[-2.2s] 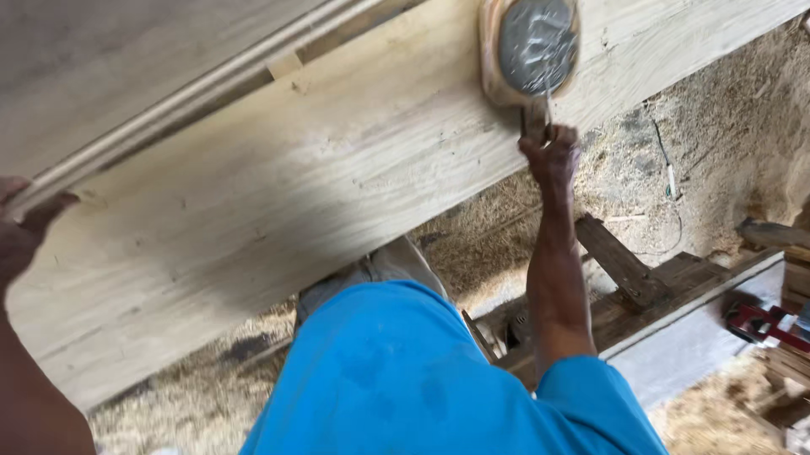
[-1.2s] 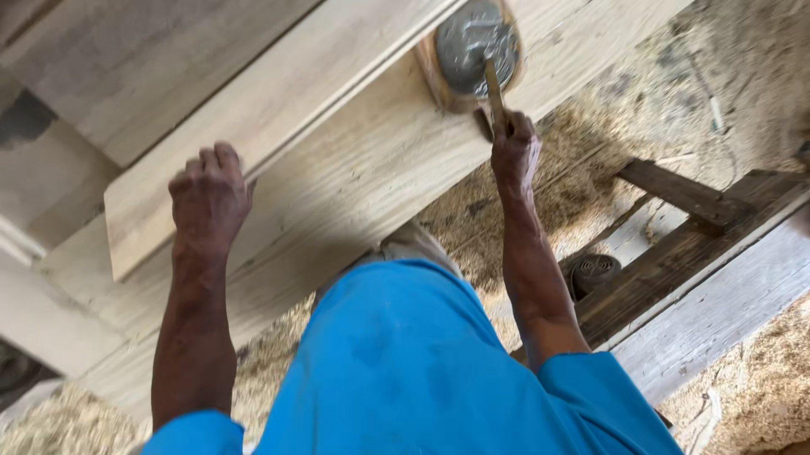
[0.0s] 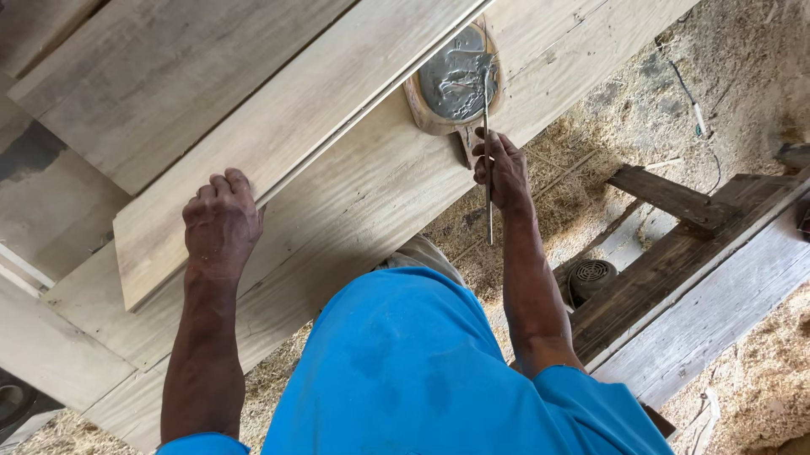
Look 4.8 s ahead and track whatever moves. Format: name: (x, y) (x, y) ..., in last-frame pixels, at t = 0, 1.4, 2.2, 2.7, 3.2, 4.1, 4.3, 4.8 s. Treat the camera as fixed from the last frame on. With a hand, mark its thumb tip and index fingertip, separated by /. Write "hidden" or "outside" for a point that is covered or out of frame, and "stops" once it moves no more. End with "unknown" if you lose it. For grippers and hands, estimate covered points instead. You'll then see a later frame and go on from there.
long pale grooved wooden plank: (316, 107) (344, 86) (338, 83) (336, 82) (337, 77) (340, 83) stops
thin flat wooden spreading stick: (487, 152) (564, 34) (598, 17) (541, 75) (555, 55) (590, 31) (574, 48) (583, 40)
right hand: (492, 135)/(479, 131) (570, 8)/outside (591, 4)/outside (527, 72)/(532, 54) (544, 45)/(547, 32) (593, 7)/(582, 17) (563, 21)/(554, 33) (580, 10)/(576, 23)

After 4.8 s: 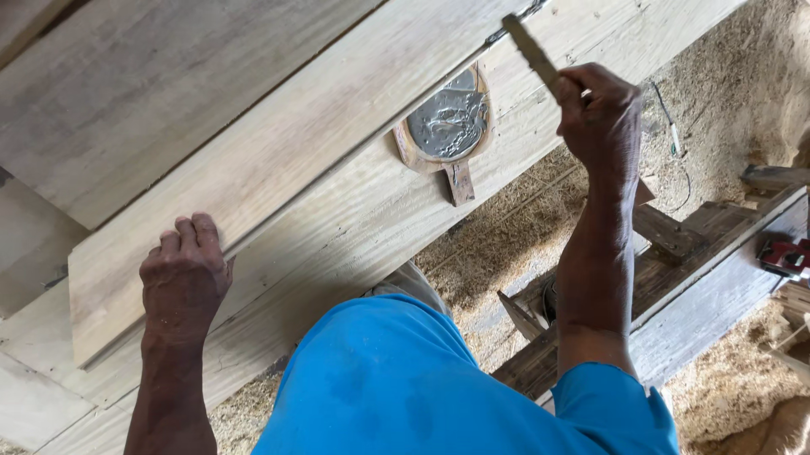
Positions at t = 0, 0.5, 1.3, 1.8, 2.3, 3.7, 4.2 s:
long pale grooved wooden plank: (323, 126) (326, 123) (324, 124) (312, 131) (309, 129) (304, 137) (306, 137)
thin flat wooden spreading stick: (572, 101) (654, 42) (654, 34) (550, 103) (478, 162) (514, 141) (524, 167)
left hand: (227, 255)/(195, 217) (225, 258)/(198, 215) (225, 258)/(196, 220) (226, 246)/(198, 214) (242, 239)/(207, 205) (228, 241)/(214, 212) (229, 241)/(214, 214)
right hand: (571, 72)/(566, 82) (647, 24)/(634, 31) (644, 14)/(633, 16) (542, 97)/(545, 86) (461, 159)/(475, 137) (481, 120)/(478, 115) (504, 142)/(502, 133)

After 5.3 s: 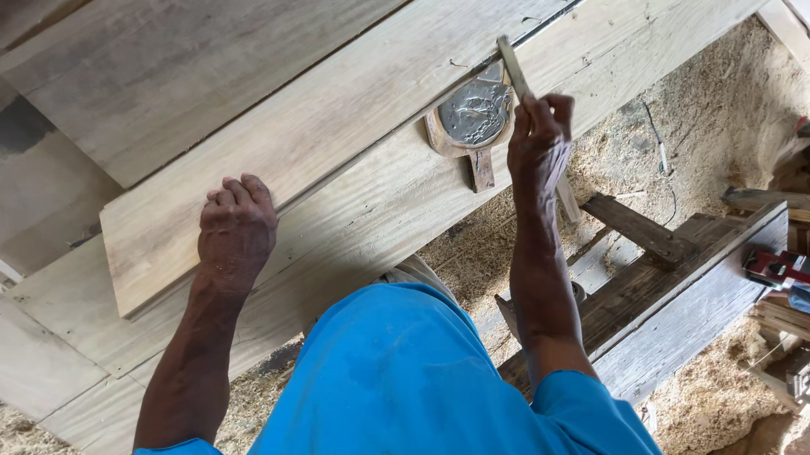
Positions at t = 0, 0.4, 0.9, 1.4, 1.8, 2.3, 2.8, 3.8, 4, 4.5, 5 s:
long pale grooved wooden plank: (348, 107) (351, 110) (348, 109) (356, 102) (348, 92) (347, 94) (332, 99) (251, 95) (260, 94) (276, 134) (316, 122)
thin flat wooden spreading stick: (537, 124) (588, 56) (625, 68) (583, 78) (527, 116) (582, 22) (545, 78) (487, 167) (477, 178) (467, 206) (464, 209)
left hand: (252, 204)/(243, 176) (255, 213)/(245, 182) (259, 211)/(249, 182) (254, 208)/(245, 180) (259, 211)/(230, 174) (261, 218)/(232, 177) (254, 211)/(228, 181) (105, 230)/(58, 227) (96, 237)/(51, 230) (124, 269)/(101, 246) (131, 288)/(125, 249)
right hand: (524, 101)/(525, 101) (573, 39)/(572, 41) (605, 35)/(602, 43) (564, 58)/(565, 54) (529, 101)/(523, 101) (566, 22)/(567, 22) (623, 42)/(626, 37) (478, 165)/(484, 152) (481, 163)/(474, 156) (482, 186)/(465, 176) (473, 179)/(466, 170)

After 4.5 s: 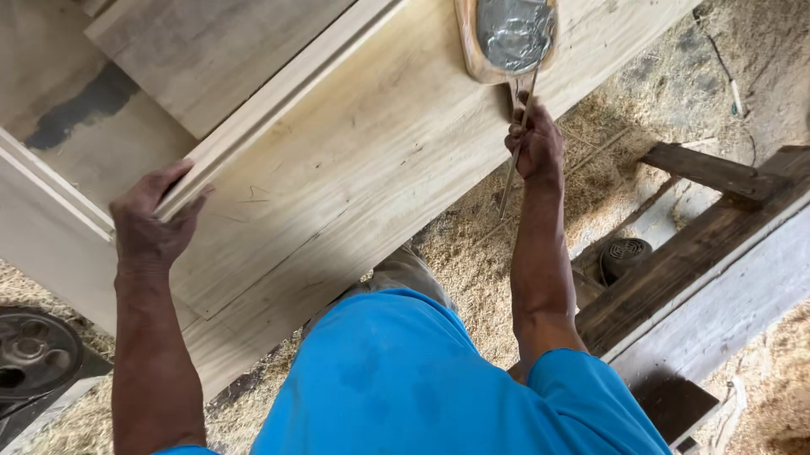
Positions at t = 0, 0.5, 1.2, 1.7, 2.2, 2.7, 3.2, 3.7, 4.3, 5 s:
long pale grooved wooden plank: (332, 53) (370, 32) (367, 34) (364, 29) (361, 22) (355, 32) (352, 36) (348, 34) (345, 36) (339, 42)
thin flat wooden spreading stick: (523, 130) (522, 128) (503, 75) (539, 70) (610, 20) (532, 90) (516, 95) (499, 110) (531, 83) (458, 153)
left hand: (206, 191)/(186, 168) (213, 212)/(206, 171) (217, 218)/(210, 169) (218, 214)/(209, 169) (216, 207)/(208, 167) (204, 203)/(211, 172) (210, 206)/(210, 172) (198, 198)/(209, 172) (206, 208)/(209, 173) (208, 211)/(210, 174)
right hand: (539, 104)/(519, 100) (530, 92)/(521, 87) (509, 45)/(504, 35) (521, 45)/(525, 37) outside (499, 60)/(504, 61) (484, 65)/(488, 62) (493, 86)/(488, 94) (510, 55)/(512, 55) (424, 132)/(431, 122)

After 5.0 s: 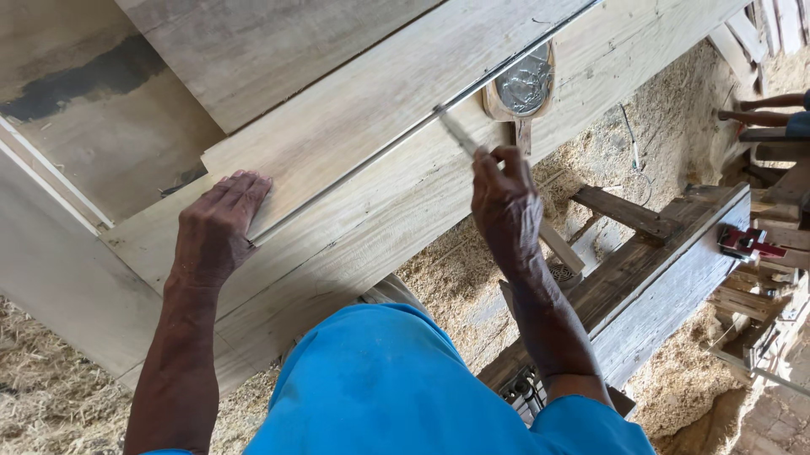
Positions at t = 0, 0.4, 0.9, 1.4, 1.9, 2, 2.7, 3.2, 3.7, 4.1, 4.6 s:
long pale grooved wooden plank: (415, 73) (422, 70) (416, 78) (428, 67) (431, 64) (430, 65) (421, 70) (428, 66) (428, 57) (437, 52) (425, 53)
thin flat wooden spreading stick: (504, 183) (539, 116) (532, 147) (618, 87) (653, 60) (626, 80) (621, 76) (588, 98) (531, 139) (525, 127) (518, 150)
left hand: (251, 214)/(266, 177) (250, 201)/(268, 174) (251, 209)/(267, 176) (249, 204)/(269, 175) (253, 210)/(269, 174) (251, 207)/(269, 176) (250, 206)/(269, 181) (253, 197)/(270, 171) (297, 196)/(276, 159) (301, 187)/(284, 150) (291, 184)/(272, 145)
right hand: (476, 162)/(482, 154) (522, 87)/(519, 95) (516, 126)/(513, 135) (597, 65)/(595, 70) (651, 40)/(641, 45) (627, 57)/(617, 59) (598, 50)/(603, 65) (563, 74)/(564, 70) (525, 128)/(528, 116) (518, 122)/(517, 113) (537, 124)/(518, 118)

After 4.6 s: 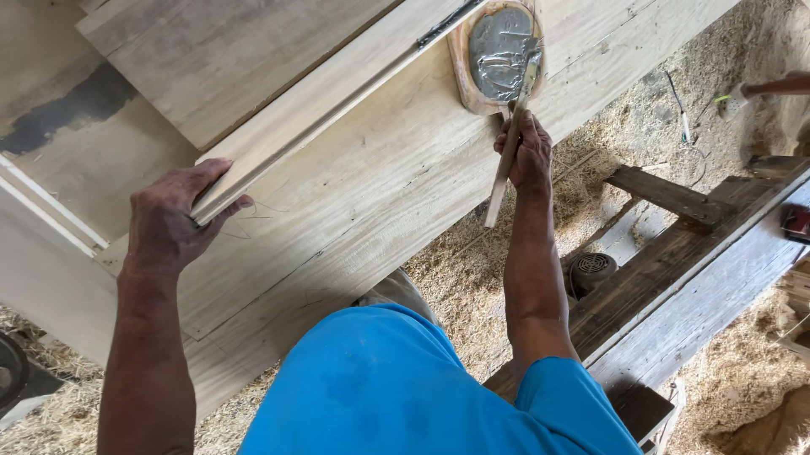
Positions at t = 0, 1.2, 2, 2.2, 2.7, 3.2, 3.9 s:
long pale grooved wooden plank: (380, 48) (337, 59) (327, 67) (333, 70) (329, 73) (328, 77) (326, 79)
thin flat wooden spreading stick: (513, 139) (454, 132) (506, 113) (520, 85) (469, 172) (497, 167) (450, 181)
left hand: (250, 201)/(226, 163) (230, 212)/(222, 172) (223, 212)/(219, 173) (227, 216)/(221, 173) (226, 212)/(222, 176) (225, 218)/(222, 179) (227, 210)/(227, 180)
right hand: (531, 110)/(511, 104) (444, 125)/(447, 116) (464, 89)/(468, 78) (486, 70)/(489, 64) (429, 142)/(437, 137) (454, 129)/(456, 133) (409, 158)/(419, 158)

